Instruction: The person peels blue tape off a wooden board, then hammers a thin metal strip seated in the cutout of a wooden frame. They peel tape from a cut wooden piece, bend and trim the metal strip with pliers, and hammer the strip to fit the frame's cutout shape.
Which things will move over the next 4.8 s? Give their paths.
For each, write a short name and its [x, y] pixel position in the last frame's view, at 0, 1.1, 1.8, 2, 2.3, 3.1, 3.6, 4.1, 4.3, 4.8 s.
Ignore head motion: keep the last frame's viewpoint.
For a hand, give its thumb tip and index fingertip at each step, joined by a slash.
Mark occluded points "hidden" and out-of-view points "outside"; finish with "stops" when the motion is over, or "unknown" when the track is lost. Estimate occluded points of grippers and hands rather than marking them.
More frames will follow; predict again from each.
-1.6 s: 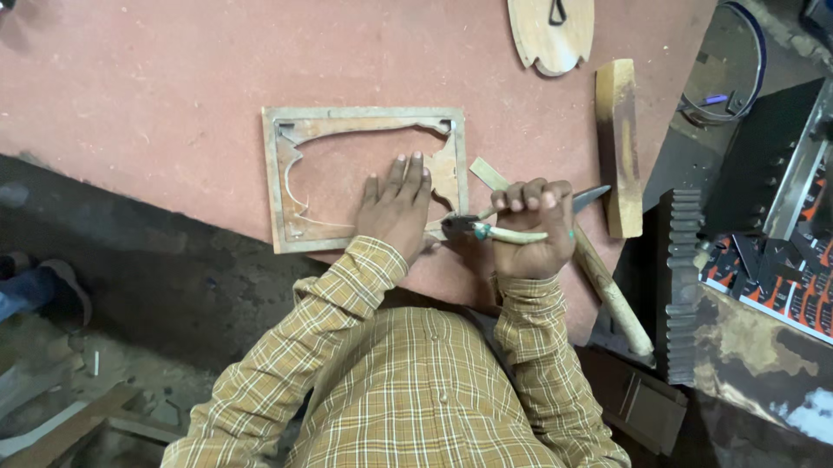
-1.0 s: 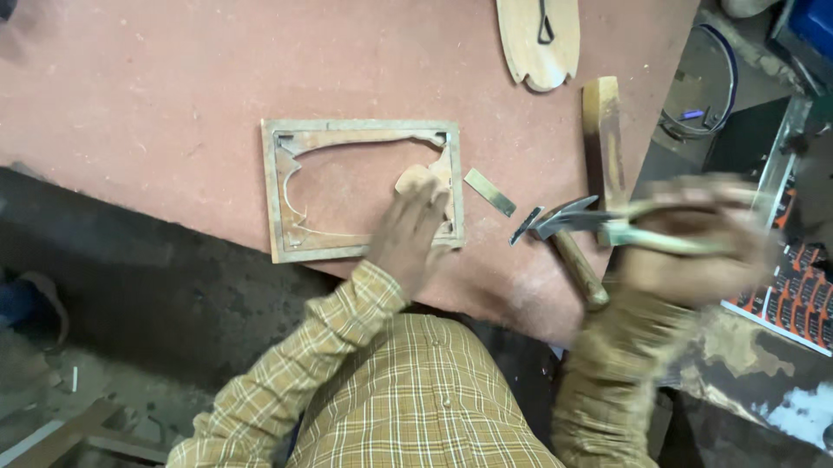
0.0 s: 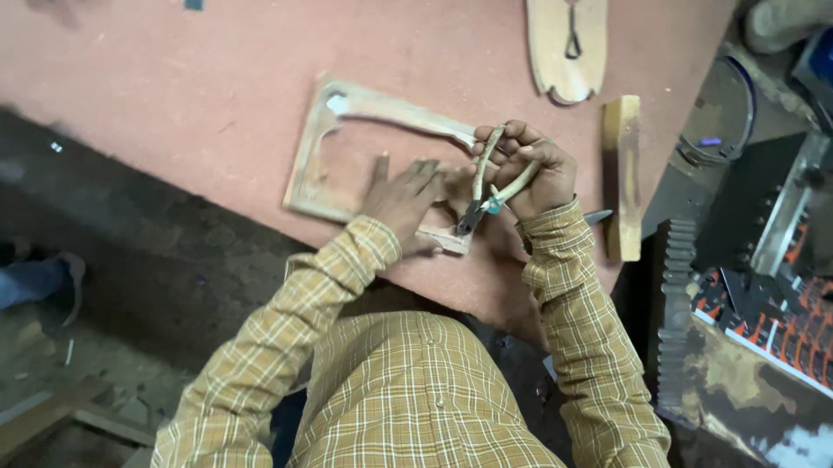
rectangular wooden frame with cutout: [388, 164] [402, 154] [404, 153] [404, 153] [408, 156] [408, 156] [403, 156] [364, 159] [364, 155] [373, 158]
pliers with cream handles: [493, 185] [540, 209] [452, 297] [552, 241] [544, 241] [539, 284] [535, 283] [554, 259] [522, 210] [497, 199]
left hand: [435, 254]/[439, 171] [429, 253]/[454, 169] [434, 251]/[457, 173] [435, 248]/[457, 172] [472, 234]/[487, 236] outside [479, 209]/[476, 151] [406, 245]/[435, 212] [410, 245]/[437, 209] [410, 252]/[447, 206]
right hand: [526, 148]/[507, 129] [599, 175]/[585, 160] [429, 319]/[422, 307] [537, 262]/[538, 227] [617, 251]/[629, 199] [556, 284]/[561, 256] [543, 277]/[549, 259] [598, 241]/[582, 235] [578, 218]/[546, 191] [518, 195]/[517, 180]

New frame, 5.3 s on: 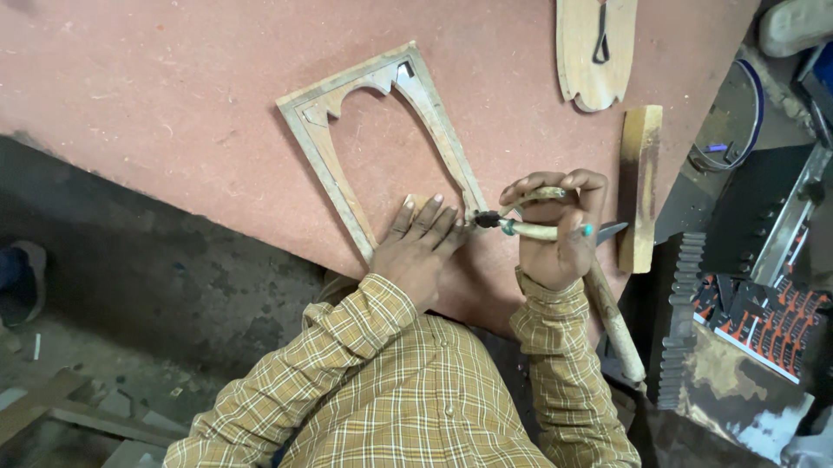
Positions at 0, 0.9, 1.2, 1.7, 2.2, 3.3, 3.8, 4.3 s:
rectangular wooden frame with cutout: [383, 160] [374, 164] [367, 166] [369, 166] [370, 167] [384, 189] [379, 186] [371, 186]
pliers with cream handles: [527, 220] [571, 272] [556, 333] [558, 338] [538, 344] [507, 262] [510, 270] [480, 252]
left hand: [430, 267]/[459, 222] [425, 261]/[447, 221] [452, 234]/[452, 219] [463, 220]/[457, 215] [391, 282]/[416, 241] [438, 282]/[465, 205] [429, 279]/[459, 188] [418, 279]/[454, 175]
right hand: [571, 214]/[559, 186] [640, 288]/[621, 247] [585, 340]/[576, 327] [581, 341]/[580, 337] [558, 368]/[574, 331] [485, 287]/[511, 252] [512, 284]/[530, 254] [515, 265]/[506, 243]

